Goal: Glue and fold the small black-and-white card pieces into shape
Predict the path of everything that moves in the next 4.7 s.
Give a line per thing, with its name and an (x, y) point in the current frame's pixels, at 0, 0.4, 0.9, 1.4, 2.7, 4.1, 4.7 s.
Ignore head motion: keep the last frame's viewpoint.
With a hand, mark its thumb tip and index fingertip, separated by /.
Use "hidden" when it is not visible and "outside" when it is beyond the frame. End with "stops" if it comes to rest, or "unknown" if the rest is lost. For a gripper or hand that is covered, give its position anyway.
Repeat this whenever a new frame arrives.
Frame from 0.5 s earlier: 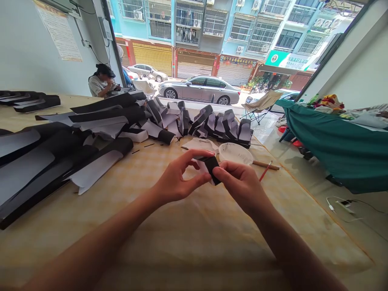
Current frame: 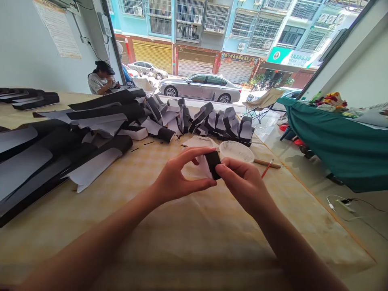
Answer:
left hand: (213, 187)/(215, 151) (214, 187)/(216, 151) (212, 183)/(217, 150) (210, 175)/(215, 153) (210, 170)/(206, 152) (212, 179)/(215, 158) (211, 175)/(213, 155)
right hand: (216, 166)/(217, 178) (213, 167)/(223, 181) (214, 167)/(218, 180) (217, 170)/(215, 160) (225, 163)/(225, 164) (223, 165)/(227, 164) (228, 167)/(222, 170)

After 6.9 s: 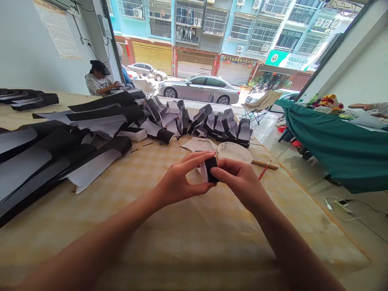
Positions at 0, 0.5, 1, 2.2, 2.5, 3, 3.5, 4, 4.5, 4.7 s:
small black-and-white card piece: (210, 170) (211, 170) (211, 171) (206, 168) (205, 169) (204, 160) (196, 151) (199, 154) (204, 159) (209, 166)
left hand: (211, 184)/(218, 155) (211, 185)/(219, 156) (210, 184)/(220, 156) (215, 189)/(214, 155) (212, 176)/(209, 170) (212, 170)/(210, 171) (209, 168)/(205, 174) (209, 174)/(205, 181) (209, 175)/(203, 146) (208, 178)/(212, 152)
right hand: (209, 171)/(212, 174) (209, 170)/(220, 179) (210, 168)/(212, 175) (209, 175)/(220, 185) (213, 169)/(214, 175) (214, 164)/(217, 163) (212, 165)/(210, 169) (211, 168)/(212, 174) (214, 163)/(216, 169) (214, 163)/(213, 167)

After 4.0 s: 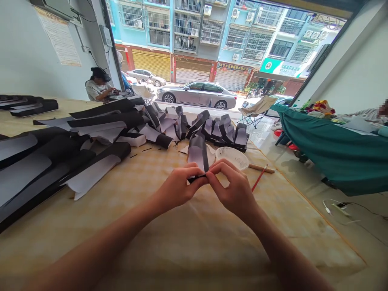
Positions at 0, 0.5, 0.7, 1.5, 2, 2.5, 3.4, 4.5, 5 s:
small black-and-white card piece: (198, 159) (203, 165) (207, 171) (209, 176) (211, 175) (212, 181) (211, 168) (196, 162) (195, 158)
red-handled glue brush: (257, 182) (257, 182) (257, 182) (257, 182) (257, 182) (257, 182) (257, 182) (257, 182) (255, 165)
left hand: (208, 179)/(204, 186) (208, 180)/(202, 152) (206, 183)/(211, 158) (206, 185)/(217, 161) (204, 184)/(217, 160) (210, 192)/(217, 166) (206, 181)/(206, 164) (204, 174)/(194, 170) (204, 169)/(197, 162)
right hand: (209, 173)/(210, 179) (212, 168)/(214, 174) (213, 168)/(212, 172) (210, 169)/(211, 179) (215, 164)/(212, 180) (209, 168)/(206, 179) (217, 176)/(220, 156) (248, 154)/(248, 152) unknown

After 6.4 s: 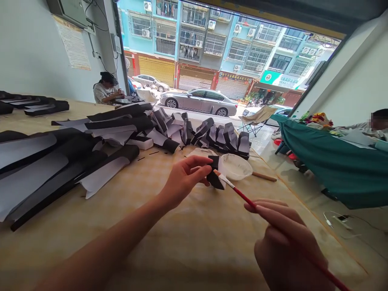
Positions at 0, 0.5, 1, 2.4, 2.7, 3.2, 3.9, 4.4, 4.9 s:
red-handled glue brush: (272, 221) (258, 228) (270, 231) (306, 239) (287, 235) (280, 231) (274, 229) (275, 196) (263, 191)
left hand: (213, 167)/(212, 164) (211, 166)/(214, 166) (212, 167)/(215, 168) (211, 166)/(216, 168) (212, 167)/(217, 168) (213, 167)/(216, 169) (213, 168)/(217, 170) (213, 169)/(214, 168) (215, 174)/(211, 173)
right hand: (265, 230)/(255, 209) (245, 230)/(237, 214) (272, 232)/(260, 219) (288, 240)/(272, 226) (252, 215)/(246, 206) (251, 221)/(249, 210) (244, 220)/(241, 210) (270, 181)/(264, 175) (241, 156)/(231, 151)

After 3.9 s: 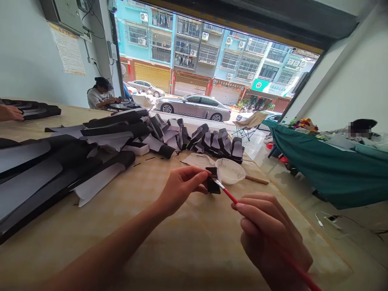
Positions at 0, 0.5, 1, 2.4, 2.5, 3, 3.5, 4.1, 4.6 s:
red-handled glue brush: (261, 227) (267, 199) (254, 194) stops
left hand: (208, 174)/(212, 175) (207, 175)/(209, 174) (210, 179)/(206, 179) (208, 187)/(213, 167) (209, 187)/(213, 168) (208, 188)/(213, 168) (208, 188)/(215, 169) (208, 186)/(214, 167) (209, 189)/(217, 170)
right hand: (236, 221)/(232, 212) (262, 184)/(256, 179) (234, 162)/(224, 157) (212, 180)/(211, 181) (213, 180)/(212, 183) (213, 180)/(215, 187) (213, 180)/(217, 188) (213, 181)/(214, 187) (211, 182)/(212, 187)

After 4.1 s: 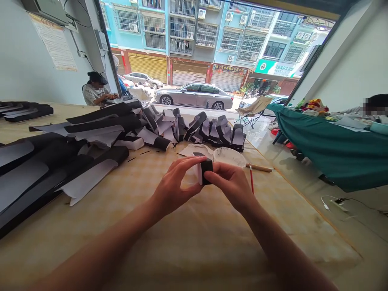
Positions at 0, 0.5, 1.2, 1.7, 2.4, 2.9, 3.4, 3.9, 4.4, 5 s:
small black-and-white card piece: (205, 172) (207, 173) (196, 161) (144, 136) (164, 146) (175, 152) (179, 152) (182, 153) (202, 170) (205, 172)
white paper sheet: (196, 151) (196, 151) (196, 151) (195, 154) (187, 142) (187, 146) (190, 160) (191, 154) stops
left hand: (200, 180)/(205, 158) (202, 182)/(208, 162) (196, 168)/(184, 145) (149, 137)/(127, 127) (167, 154)/(158, 138) (176, 161)/(169, 144) (181, 164)/(170, 142) (186, 165)/(173, 143) (200, 180)/(199, 158) (201, 182)/(203, 163)
right hand: (205, 174)/(208, 180) (203, 176)/(205, 180) (233, 148)/(231, 163) (200, 171)/(200, 168) (193, 148)/(195, 143) (190, 154)/(192, 148) (192, 151)/(196, 151) (211, 163)/(213, 168) (204, 174)/(203, 174) (201, 175)/(202, 178)

